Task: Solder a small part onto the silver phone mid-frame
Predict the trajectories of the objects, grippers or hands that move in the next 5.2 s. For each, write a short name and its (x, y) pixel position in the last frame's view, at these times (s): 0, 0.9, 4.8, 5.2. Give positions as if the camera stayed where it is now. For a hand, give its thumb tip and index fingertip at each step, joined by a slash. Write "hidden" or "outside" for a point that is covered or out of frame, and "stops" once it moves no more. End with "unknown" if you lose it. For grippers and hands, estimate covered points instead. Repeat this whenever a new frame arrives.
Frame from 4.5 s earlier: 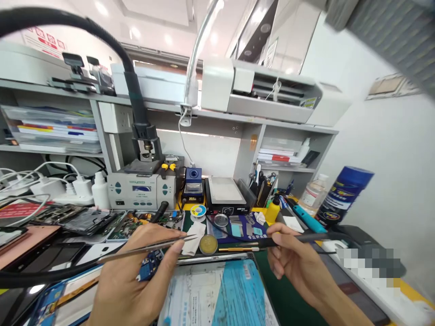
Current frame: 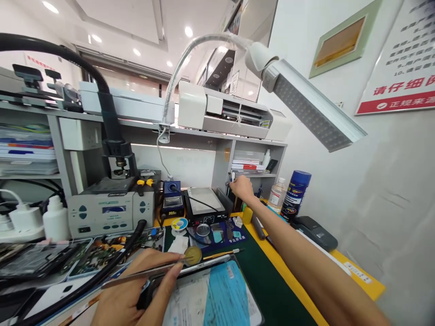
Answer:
silver metal tweezers: (144, 273) (158, 282) (163, 282) (168, 285)
white-headed toothbrush: (232, 184) (232, 242) (239, 251) (239, 253)
left hand: (177, 271)/(179, 258) (184, 273)/(192, 261) (184, 264)/(194, 262) (186, 270)/(195, 264)
right hand: (228, 182)/(232, 178) (222, 241)/(215, 249) (237, 253)/(231, 258) (237, 252)/(231, 256)

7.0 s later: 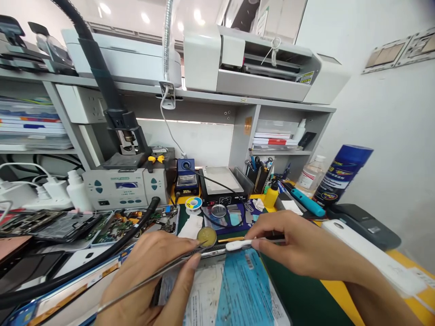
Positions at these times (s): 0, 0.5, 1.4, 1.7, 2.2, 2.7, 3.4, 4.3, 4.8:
silver metal tweezers: (153, 278) (140, 252) (144, 247) (147, 247) (142, 236) (137, 229) (151, 234) (144, 228) (150, 232)
white-headed toothbrush: (264, 242) (271, 226) (266, 152) (254, 158) (253, 163) stops
left hand: (193, 258)/(198, 246) (183, 246)/(185, 237) (175, 245)/(174, 234) (176, 249)/(174, 232) (168, 240)/(175, 235) (172, 236)/(181, 238) (169, 231)/(178, 251) (162, 225)/(168, 243) (171, 231)/(168, 252)
right hand: (256, 241)/(250, 249) (250, 211)/(252, 217) (268, 135)/(271, 131) (252, 148)/(256, 144) (240, 157)/(244, 154) (151, 244)/(154, 245) (215, 211)/(217, 225) (243, 208)/(247, 213) (247, 239)/(247, 234)

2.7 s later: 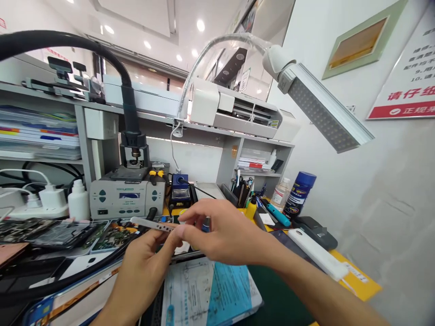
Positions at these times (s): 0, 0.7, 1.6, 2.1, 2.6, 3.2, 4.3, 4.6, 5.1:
silver metal tweezers: (158, 225) (169, 229) (162, 225) (166, 229) (170, 246) (189, 263) stops
gold-handled precision knife: (224, 243) (224, 243) (224, 243) (224, 242) (235, 227) (241, 238) (237, 271) (236, 273) (235, 274)
left hand: (187, 228)/(185, 236) (185, 225)/(185, 244) (178, 222)/(175, 240) (184, 226)/(175, 247) (186, 253)/(179, 270) (205, 269)/(197, 282) (203, 272)/(198, 286) (204, 273)/(198, 287) (203, 273)/(197, 283)
right hand: (180, 229)/(177, 232) (214, 213)/(213, 225) (230, 216)/(233, 221) (232, 244)/(232, 240) (237, 234)/(239, 233) (227, 255)/(230, 256) (212, 294)/(209, 296) (213, 295)/(212, 301) (214, 295)/(211, 301)

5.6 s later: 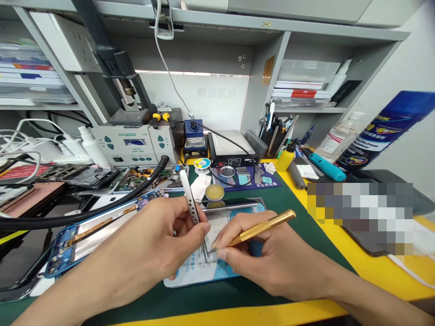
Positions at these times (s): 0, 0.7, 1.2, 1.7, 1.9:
gold-handled precision knife: (255, 231) (253, 230) (251, 231) (251, 223) (250, 224)
left hand: (215, 229)/(208, 236) (215, 231)/(204, 237) (215, 227)/(205, 235) (207, 228)/(202, 231) (206, 227)/(201, 236)
right hand: (222, 253)/(219, 259) (223, 252)/(220, 258) (225, 255)/(222, 259) (225, 251)/(221, 248) (224, 247)/(217, 250)

